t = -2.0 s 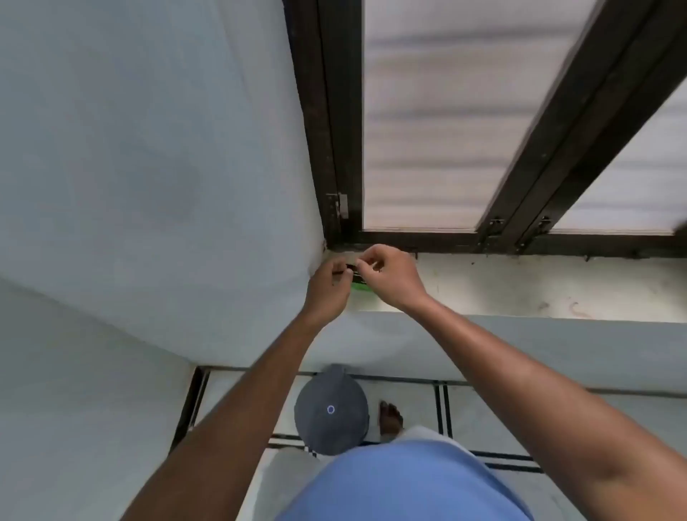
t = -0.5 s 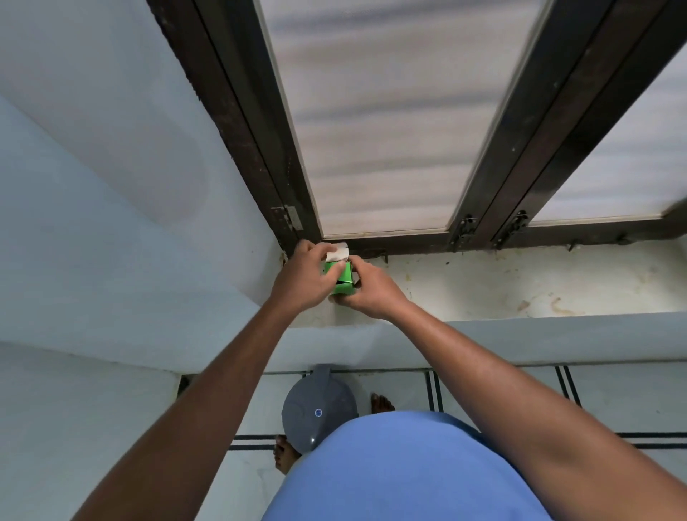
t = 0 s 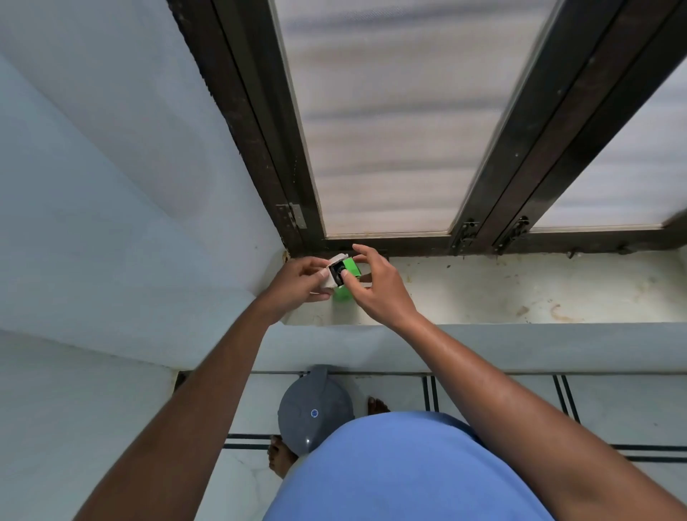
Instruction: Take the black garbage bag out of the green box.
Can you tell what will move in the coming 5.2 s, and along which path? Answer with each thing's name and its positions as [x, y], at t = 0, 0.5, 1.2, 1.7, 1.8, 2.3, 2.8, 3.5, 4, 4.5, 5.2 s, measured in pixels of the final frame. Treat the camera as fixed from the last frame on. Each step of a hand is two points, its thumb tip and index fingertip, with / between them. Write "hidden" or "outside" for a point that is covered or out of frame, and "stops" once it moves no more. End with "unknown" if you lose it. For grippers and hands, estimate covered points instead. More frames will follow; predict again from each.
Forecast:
green and black cardboard box: [345, 279] [336, 290] [346, 292] [348, 286] [349, 285] [351, 278] [351, 278] [344, 296] stops
roll of black garbage bags: [338, 272] [345, 276] [341, 279] [340, 276] [339, 275] [337, 267] [329, 236] [339, 265] [358, 262] [320, 242] [316, 250]
single black garbage bag: hidden hidden hidden hidden hidden hidden hidden hidden [393, 235] [373, 242] [359, 259]
left hand: [325, 274]/[331, 269] [331, 280]/[331, 275] [342, 284]/[339, 265] [342, 282]/[334, 264] [343, 286]/[331, 274] [338, 278]/[326, 269] [327, 231]/[300, 234] [351, 244]/[311, 248] [353, 235]/[346, 255] [333, 251]/[339, 250] [335, 232]/[332, 235]
right hand: [343, 270]/[354, 243] [347, 285]/[349, 265] [337, 296]/[341, 263] [336, 293]/[340, 260] [335, 292]/[338, 259] [329, 291]/[333, 255] [339, 297]/[348, 270] [334, 301]/[356, 232] [376, 240]/[342, 249] [370, 245]/[357, 247] [357, 256]/[354, 268]

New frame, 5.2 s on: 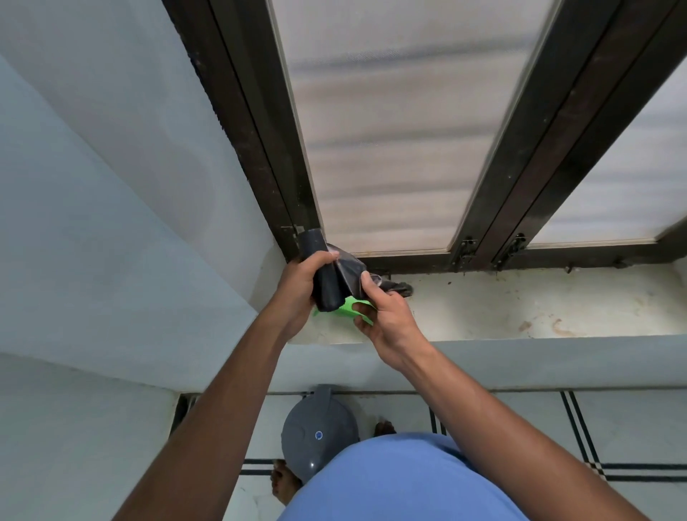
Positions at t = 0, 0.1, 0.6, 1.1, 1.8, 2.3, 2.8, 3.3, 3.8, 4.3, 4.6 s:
roll of black garbage bags: [321, 270] [320, 268] [321, 279] [312, 282] [308, 281] [306, 274] [303, 269] [323, 285] [305, 289] [313, 287] [316, 289]
single black garbage bag: [363, 277] [366, 276] [353, 282] [366, 291] [379, 275] [393, 282] [378, 285] [397, 294] [389, 292] [399, 294] [400, 295]
left hand: [339, 252]/[335, 254] [333, 252]/[335, 257] [339, 259]/[335, 256] [325, 253]/[334, 258] [317, 244]/[333, 259] [327, 255]/[334, 261] [319, 245]/[326, 251] [321, 262]/[335, 262] [312, 261]/[321, 266] [320, 257]/[323, 255] [327, 255]/[321, 250]
right hand: [360, 275]/[357, 286] [370, 277]/[373, 287] [361, 270]/[353, 304] [347, 258]/[359, 265] [368, 245]/[375, 249] [367, 261]/[369, 247] [351, 257]/[374, 258] [340, 256]/[338, 244] [354, 258]/[363, 260] [350, 260]/[370, 263] [344, 274]/[360, 276]

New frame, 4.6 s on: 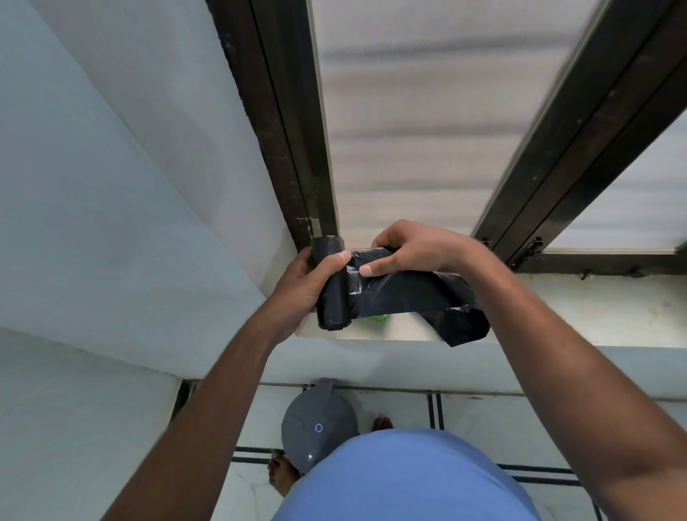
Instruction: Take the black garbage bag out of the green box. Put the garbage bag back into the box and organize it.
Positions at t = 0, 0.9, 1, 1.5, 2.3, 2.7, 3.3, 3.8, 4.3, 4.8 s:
roll of black garbage bags: [332, 283] [331, 280] [328, 282] [319, 271] [319, 280] [325, 279] [352, 302] [356, 300] [356, 303] [366, 287]
single black garbage bag: [416, 293] [405, 288] [404, 289] [412, 306] [414, 316] [430, 326] [429, 323] [426, 313] [427, 299] [444, 294]
left hand: [345, 249]/[337, 244] [342, 247]/[338, 243] [340, 249]/[341, 250] [326, 238]/[321, 234] [327, 247]/[320, 249] [332, 247]/[330, 249] [364, 274]/[355, 277] [367, 274]/[359, 278] [371, 277]/[363, 284] [366, 264]/[369, 269]
right hand: [360, 269]/[375, 272] [363, 252]/[360, 261] [358, 245]/[360, 260] [359, 269]/[379, 286] [348, 281]/[357, 291] [383, 253]/[397, 275] [405, 324]/[435, 253] [434, 292]/[435, 293] [431, 298]/[463, 281] [362, 317]/[375, 292]

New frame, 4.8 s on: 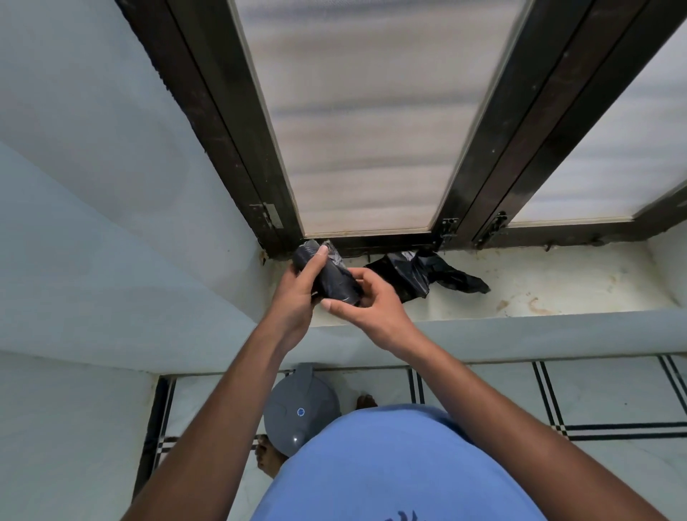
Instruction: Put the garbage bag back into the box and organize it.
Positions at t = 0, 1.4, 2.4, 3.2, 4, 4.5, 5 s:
green and black cardboard box: hidden [304, 267] [306, 275] [307, 277] [304, 280] [305, 282] [308, 273]
roll of black garbage bags: [327, 275] [263, 324] [295, 251] hidden [296, 264] [300, 253] [308, 258]
left hand: [325, 251]/[331, 255] [269, 308]/[258, 299] [295, 244]/[285, 245] [296, 270]/[303, 260] [311, 242]/[273, 244] [315, 255]/[299, 261] [290, 254]/[299, 251]
right hand: [323, 307]/[338, 279] [303, 285]/[303, 255] [285, 286]/[293, 263] [288, 285]/[300, 255] [287, 280]/[303, 252] [294, 279]/[307, 247] [299, 272]/[322, 238]

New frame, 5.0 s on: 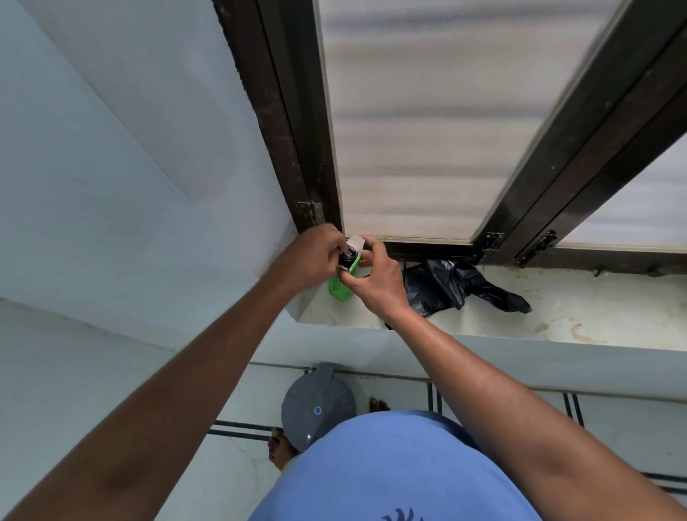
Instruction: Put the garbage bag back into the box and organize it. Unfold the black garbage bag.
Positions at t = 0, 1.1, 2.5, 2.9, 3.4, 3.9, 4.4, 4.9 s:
green and black cardboard box: [346, 273] [341, 276] [334, 267] [334, 278] [338, 285] stops
single black garbage bag: [449, 286] [449, 286] [449, 286] [449, 286] [435, 299] [394, 365] [227, 469] outside
left hand: [331, 253]/[340, 251] [331, 271]/[344, 263] [343, 273]/[329, 259] [321, 282]/[331, 298] [373, 311]/[377, 326] [339, 336]/[338, 325] [189, 405]/[192, 409] [155, 481]/[166, 483]
right hand: [337, 272]/[362, 241] [352, 248]/[348, 252] [346, 270]/[342, 255] [343, 294]/[347, 256] [404, 334]/[406, 329] [374, 328]/[376, 342] [295, 405]/[288, 420] outside/[218, 502]

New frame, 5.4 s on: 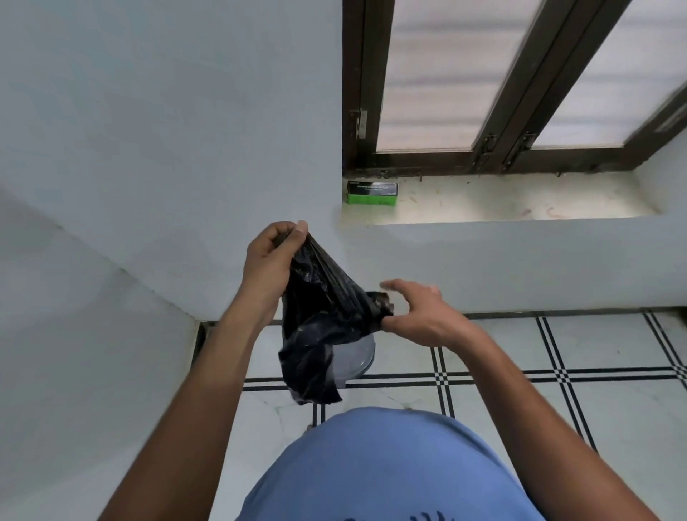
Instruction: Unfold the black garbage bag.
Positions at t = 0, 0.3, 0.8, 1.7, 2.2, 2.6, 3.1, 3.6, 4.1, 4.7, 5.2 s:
single black garbage bag: [322, 315] [381, 306] [414, 263] [430, 295] [455, 298] [495, 308] [488, 324] [496, 353] [422, 185] [392, 324] [406, 404]
left hand: [306, 225]/[306, 237] [352, 236]/[343, 241] [309, 270]/[323, 260] [283, 293]/[279, 296] [382, 303]/[387, 307] [397, 277]/[408, 275] [307, 320]/[314, 333] [350, 318]/[350, 316] [263, 151]/[244, 99] [282, 245]/[286, 258] [298, 316]/[307, 326]
right hand: [385, 324]/[377, 287] [360, 280]/[355, 285] [402, 250]/[400, 269] [439, 234]/[427, 257] [434, 248]/[401, 271] [427, 280]/[415, 275] [461, 323]/[451, 318] [446, 303]/[421, 313] [472, 148]/[462, 124] [437, 253]/[432, 259] [430, 320]/[417, 329]

